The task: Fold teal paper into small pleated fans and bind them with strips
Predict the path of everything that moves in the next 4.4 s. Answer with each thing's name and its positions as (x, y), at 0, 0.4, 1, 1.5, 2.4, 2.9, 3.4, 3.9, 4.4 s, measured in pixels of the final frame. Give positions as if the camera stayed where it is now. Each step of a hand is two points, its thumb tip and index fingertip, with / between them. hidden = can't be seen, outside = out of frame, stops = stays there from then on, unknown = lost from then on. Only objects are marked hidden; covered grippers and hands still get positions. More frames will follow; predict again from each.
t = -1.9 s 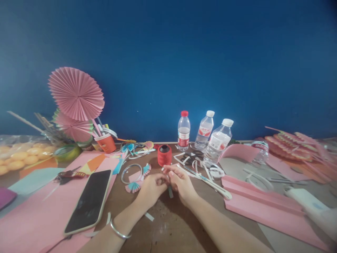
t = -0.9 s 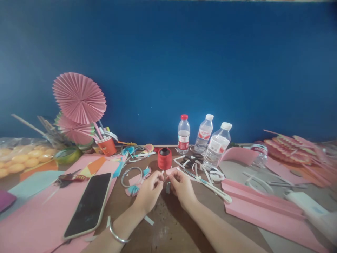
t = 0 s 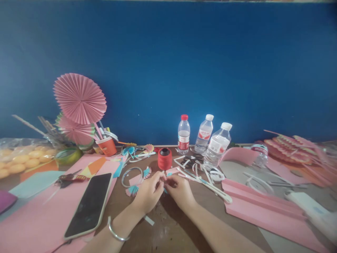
left hand: (161, 183)/(166, 182) (161, 181)/(165, 181) (164, 181)/(164, 181) (166, 181)/(167, 185) (166, 182)/(168, 182) (163, 183)/(164, 186) (164, 186)/(165, 189) (167, 182)/(168, 186) (168, 179)/(169, 182)
right hand: (167, 184)/(163, 182) (166, 186)/(163, 188) (168, 177)/(168, 181) (167, 177)/(167, 180) (167, 178)/(167, 177) (167, 179)/(167, 178) (170, 181)/(166, 180) (169, 180)/(167, 179) (168, 178)/(169, 177)

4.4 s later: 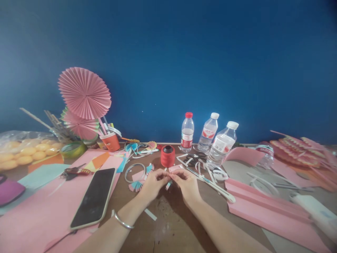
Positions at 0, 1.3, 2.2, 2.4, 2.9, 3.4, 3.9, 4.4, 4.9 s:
teal and pink pleated fan with bound tip: (169, 184) (177, 184) (171, 185) (171, 187) (172, 189) (171, 188) (172, 189) (170, 186) (171, 185)

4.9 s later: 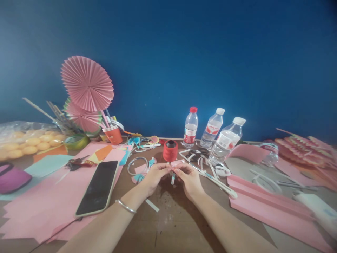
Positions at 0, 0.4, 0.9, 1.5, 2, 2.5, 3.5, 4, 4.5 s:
left hand: (173, 169)/(174, 172) (176, 173)/(175, 175) (174, 169)/(172, 173) (172, 167)/(170, 172) (169, 169)/(169, 173) (166, 175)/(168, 177) (158, 182)/(161, 184) (157, 186)/(159, 189) (161, 177)/(162, 178)

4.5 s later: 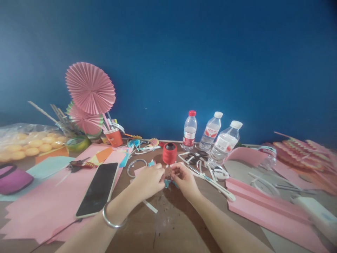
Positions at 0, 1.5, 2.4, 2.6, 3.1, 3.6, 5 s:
teal and pink pleated fan with bound tip: (167, 182) (168, 175) (164, 176) (163, 176) (163, 174) (165, 176) (164, 187)
left hand: (160, 179)/(161, 181) (170, 169)/(171, 169) (168, 169)/(168, 167) (167, 169)/(167, 166) (167, 167)/(166, 167) (170, 170)/(170, 171) (170, 181)/(170, 179)
right hand: (174, 175)/(172, 169) (171, 170)/(171, 172) (181, 165)/(180, 167) (184, 163)/(183, 165) (174, 173)/(173, 165) (170, 174)/(170, 179) (171, 175)/(172, 181)

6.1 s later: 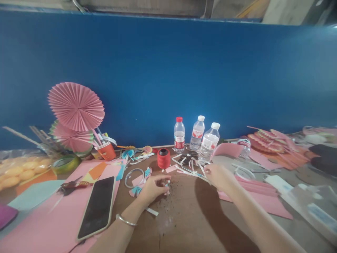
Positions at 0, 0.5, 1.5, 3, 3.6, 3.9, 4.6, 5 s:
white craft knife: (205, 179) (207, 178) (190, 188) (189, 189) (188, 191) (189, 191) (193, 182) (195, 180)
left hand: (170, 189)/(171, 178) (169, 188)/(171, 178) (169, 188)/(171, 178) (169, 184)/(170, 181) (169, 184)/(169, 183) (169, 184)/(168, 183) (168, 185)/(163, 165) (170, 184)/(169, 178)
right hand: (205, 168)/(203, 170) (211, 180)/(206, 176) (198, 190)/(188, 184) (199, 193)/(189, 186) (202, 197)/(188, 187) (202, 198)/(189, 187) (202, 189)/(194, 179) (203, 186)/(197, 176)

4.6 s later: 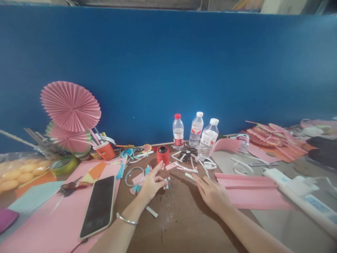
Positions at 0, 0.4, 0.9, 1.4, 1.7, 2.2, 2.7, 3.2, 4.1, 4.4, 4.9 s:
teal and pink pleated fan with bound tip: (166, 184) (169, 188) (171, 191) stops
teal and pink pleated fan: (135, 189) (135, 189) (135, 189) (150, 194) (160, 197) (161, 200) stops
tiny teal pleated fan: (148, 170) (148, 170) (148, 170) (148, 170) (148, 170) (149, 166) (150, 161) (151, 155) (147, 160) stops
white craft knife: (192, 178) (194, 175) (193, 176) (193, 175) (195, 173) (196, 174) (194, 173) (194, 173) (178, 175) (164, 171) (164, 175)
left hand: (168, 182)/(163, 162) (170, 181)/(168, 175) (143, 171)/(145, 169) unknown
right hand: (201, 184)/(194, 175) (202, 181)/(196, 172) (202, 182)/(195, 174) (201, 181)/(196, 174) (203, 179)/(198, 172) (203, 179)/(197, 173) (202, 179)/(197, 174) (202, 179)/(196, 173) (187, 181)/(178, 170) (172, 175)/(162, 167) (173, 176)/(163, 172)

